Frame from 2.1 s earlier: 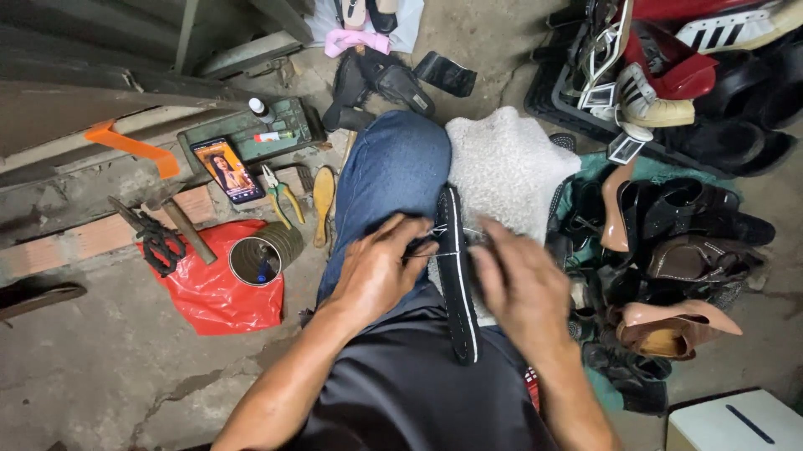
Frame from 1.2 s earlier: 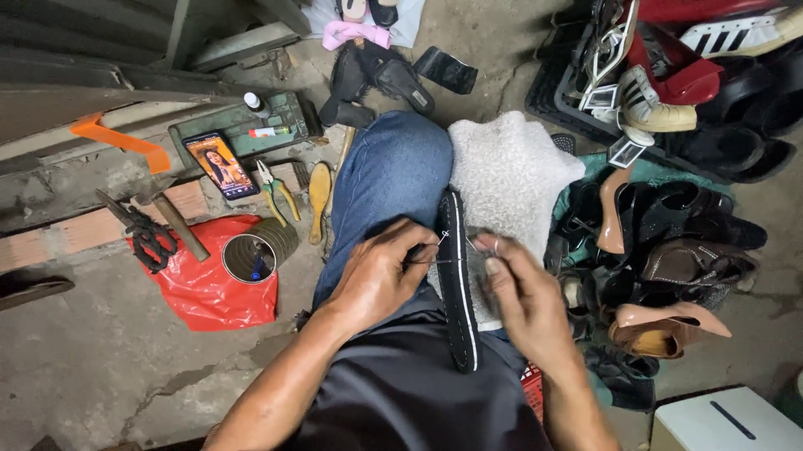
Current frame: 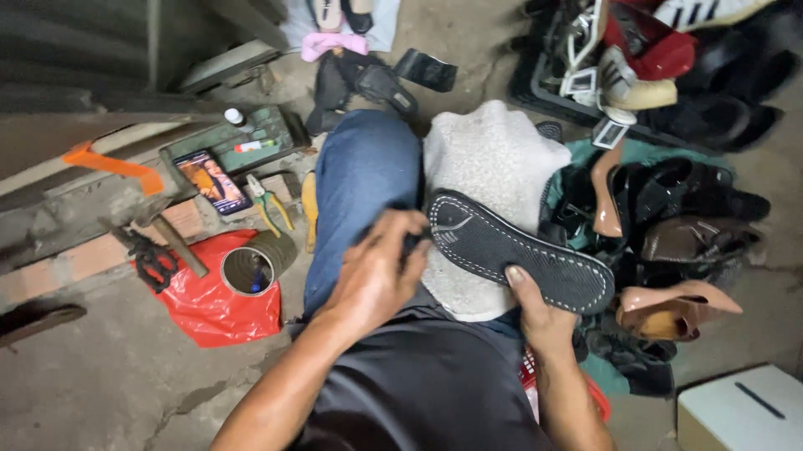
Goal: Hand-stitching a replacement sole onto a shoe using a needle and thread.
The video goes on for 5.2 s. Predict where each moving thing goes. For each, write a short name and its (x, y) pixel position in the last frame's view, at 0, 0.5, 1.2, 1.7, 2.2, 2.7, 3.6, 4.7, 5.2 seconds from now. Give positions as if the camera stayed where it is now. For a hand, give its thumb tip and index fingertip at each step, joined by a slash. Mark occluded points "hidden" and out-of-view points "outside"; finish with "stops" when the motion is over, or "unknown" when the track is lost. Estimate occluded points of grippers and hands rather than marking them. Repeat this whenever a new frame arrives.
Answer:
black sole with white stitching: (519, 254) (530, 248) (531, 248) (509, 270) (495, 272) (441, 288) (431, 273) (436, 267) (432, 273)
stitching awl: (414, 241) (458, 230) (459, 232) (452, 230) (440, 235) (429, 240) (422, 234) (364, 248) (413, 305)
white thread: (449, 225) (467, 221) (467, 221) (461, 224) (460, 235) (459, 248) (443, 236) (406, 228) (414, 254)
left hand: (424, 247)/(424, 226) (438, 258)/(463, 232) (437, 255)/(469, 237) (417, 247)/(458, 235) (427, 245)/(461, 219) (413, 247)/(422, 244) (410, 238)/(417, 238) (384, 249)/(388, 247) (416, 288)/(400, 297)
right hand: (513, 269)/(515, 267) (525, 259)/(522, 289) (522, 263)/(516, 284) (490, 288)/(495, 278) (473, 295)/(498, 249) (546, 250)/(570, 228) (448, 252)/(440, 228) (489, 289)/(498, 299) (435, 303)/(476, 305)

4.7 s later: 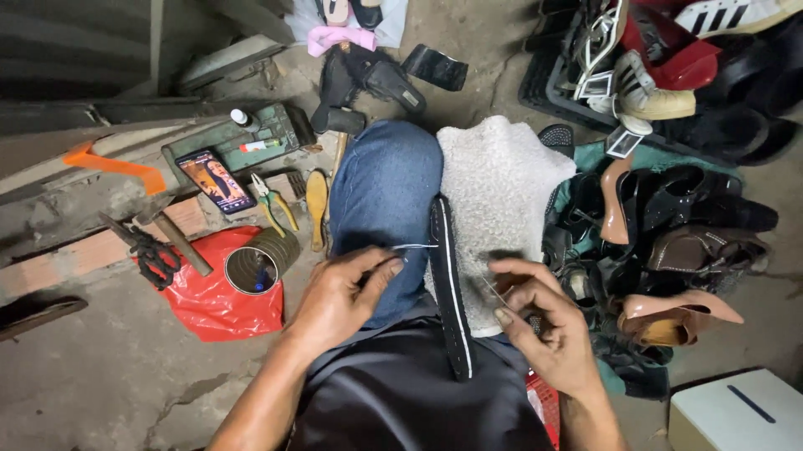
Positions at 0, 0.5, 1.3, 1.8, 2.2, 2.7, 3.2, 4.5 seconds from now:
black sole with white stitching: (449, 288) (445, 293) (455, 286) (478, 297) (499, 295) (507, 297) (508, 295) (533, 287)
stitching awl: (376, 266) (424, 324) (433, 264) (427, 264) (432, 255) (448, 250) (431, 248) hidden
white thread: (420, 247) (427, 273) (448, 259) (452, 253) (458, 245) (467, 240) (465, 236) (481, 230)
left hand: (397, 268)/(401, 265) (428, 307)/(411, 314) (412, 250)/(433, 233) (435, 268)/(437, 261) (439, 257)/(434, 255) (458, 245)/(464, 236) (445, 251)/(448, 240) (455, 248)/(471, 241)
right hand: (503, 313)/(511, 323) (448, 326)/(490, 331) (491, 340)/(466, 275) (462, 342)/(490, 288) (485, 337)/(509, 284) (488, 337)/(517, 282) (493, 338)/(520, 282) (513, 330)/(542, 259)

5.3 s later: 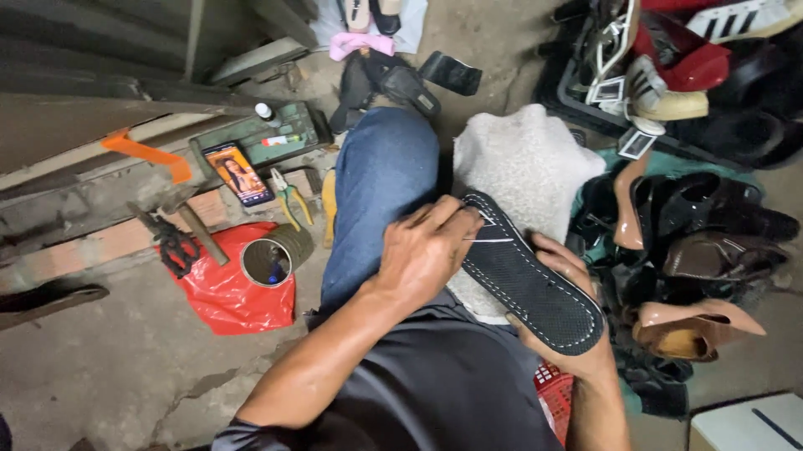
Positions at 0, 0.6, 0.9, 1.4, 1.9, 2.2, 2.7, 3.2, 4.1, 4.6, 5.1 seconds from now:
black sole with white stitching: (527, 277) (499, 273) (456, 270) (456, 273) (468, 273) (485, 273) (537, 260) (549, 260) (526, 276) (461, 285) (458, 264)
stitching awl: (482, 241) (440, 242) (402, 251) (421, 263) (437, 266) (442, 259) (444, 225) (494, 237) (488, 232) (441, 236) hidden
white thread: (489, 225) (467, 228) (435, 227) (443, 264) (481, 262) (455, 255) (492, 235) (498, 234) (497, 229) hidden hidden
left hand: (473, 223)/(475, 222) (450, 247)/(450, 243) (412, 256)/(412, 250) (428, 269)/(433, 260) (439, 267)/(441, 264) (451, 261)/(454, 255) (426, 247)/(443, 232) (468, 258)/(501, 242) (454, 257)/(491, 231) (418, 247)/(436, 239) (440, 254)/(439, 247)
right hand: (510, 314)/(536, 259) (484, 329)/(512, 262) (476, 319)/(479, 255) (556, 327)/(551, 344) (458, 372)/(492, 301) (453, 356)/(517, 280) (551, 279)/(560, 270) (565, 277)/(558, 276) (513, 308)/(544, 268) (452, 359)/(471, 271) (480, 267)/(483, 249)

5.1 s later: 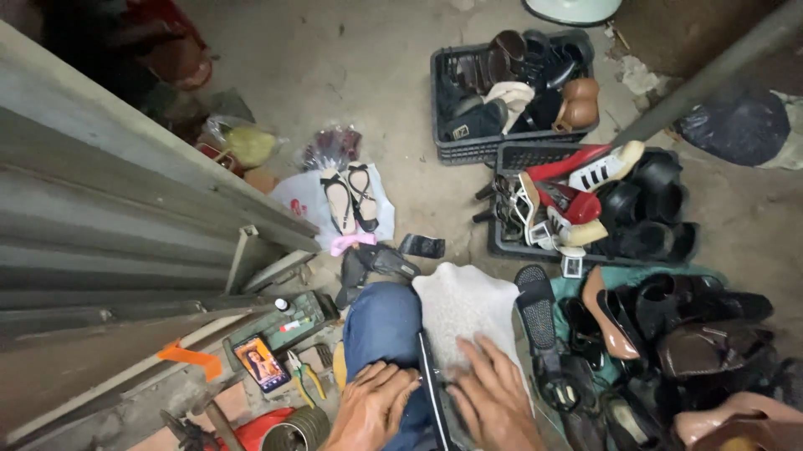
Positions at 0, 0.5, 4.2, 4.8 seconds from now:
black sole with white stitching: (434, 391) (434, 383) (428, 368) (431, 362)
right hand: (452, 390)/(451, 373) (457, 381)/(448, 364) (443, 389)/(441, 378) (448, 373)/(450, 344)

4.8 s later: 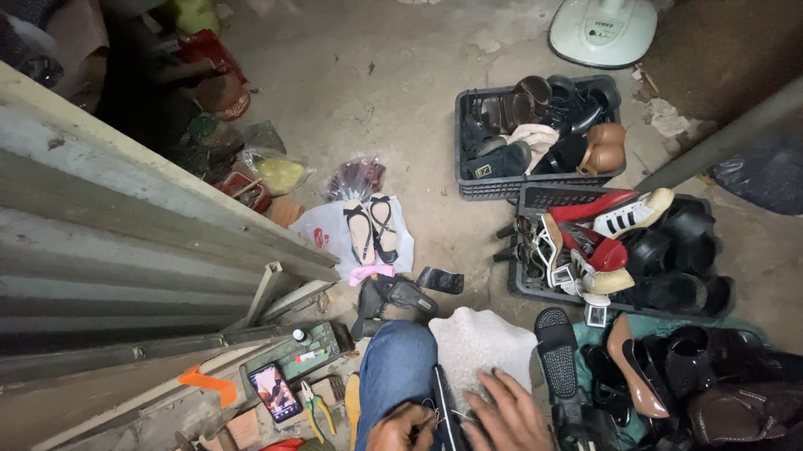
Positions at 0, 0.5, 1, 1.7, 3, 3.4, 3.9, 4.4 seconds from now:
black sole with white stitching: (445, 411) (446, 415) (450, 421) outside (448, 444) (453, 448) (462, 446) (501, 421)
stitching awl: hidden hidden hidden (421, 430) (418, 444) outside (440, 438) (433, 411)
white thread: hidden hidden hidden (432, 418) (431, 421) (464, 431) (468, 417) (470, 405)
left hand: (430, 423)/(438, 419) (424, 434)/(434, 418) outside (427, 434)/(425, 413) (429, 447)/(428, 438) outside/(434, 435) (435, 440)/(438, 436) (441, 425)/(444, 400)

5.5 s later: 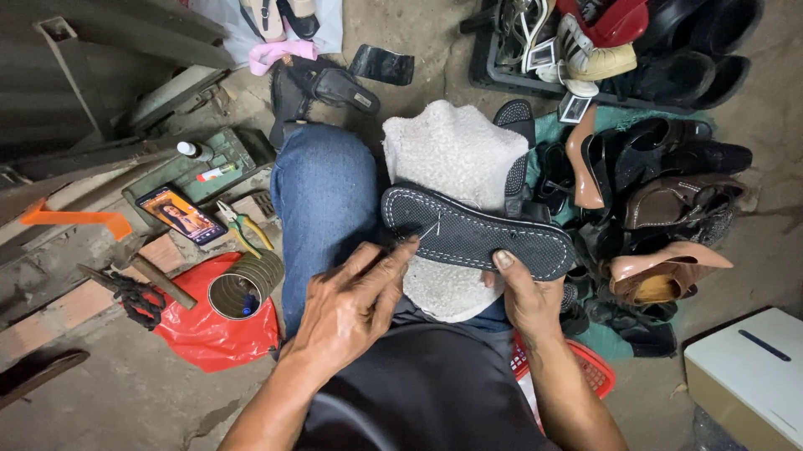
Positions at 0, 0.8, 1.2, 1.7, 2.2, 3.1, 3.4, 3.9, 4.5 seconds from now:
black sole with white stitching: (477, 237) (432, 259) (418, 260) (399, 265) (392, 268) (388, 264) (378, 270) (390, 260) (413, 253)
stitching awl: (414, 241) (387, 231) (379, 233) (376, 232) (373, 228) (295, 254) (314, 264) (345, 270) (363, 269)
white thread: (433, 228) (397, 229) (401, 220) (407, 209) (402, 219) (348, 231) (349, 237) (357, 235) (369, 229)
left hand: (392, 278)/(414, 241) (356, 262)/(383, 237) (356, 251)/(381, 231) (372, 235)/(370, 230) (366, 234)/(371, 240) (324, 270)/(292, 272) (339, 256)/(345, 259) (358, 263)/(353, 262) (381, 273)/(377, 272)
right hand: (498, 250)/(491, 285) (427, 291)/(446, 249) (403, 306)/(425, 253) (421, 228)/(430, 188) (418, 234)/(403, 227) (422, 265)/(409, 261) (448, 308)/(451, 306) (395, 339)/(439, 290) (437, 324)/(471, 245)

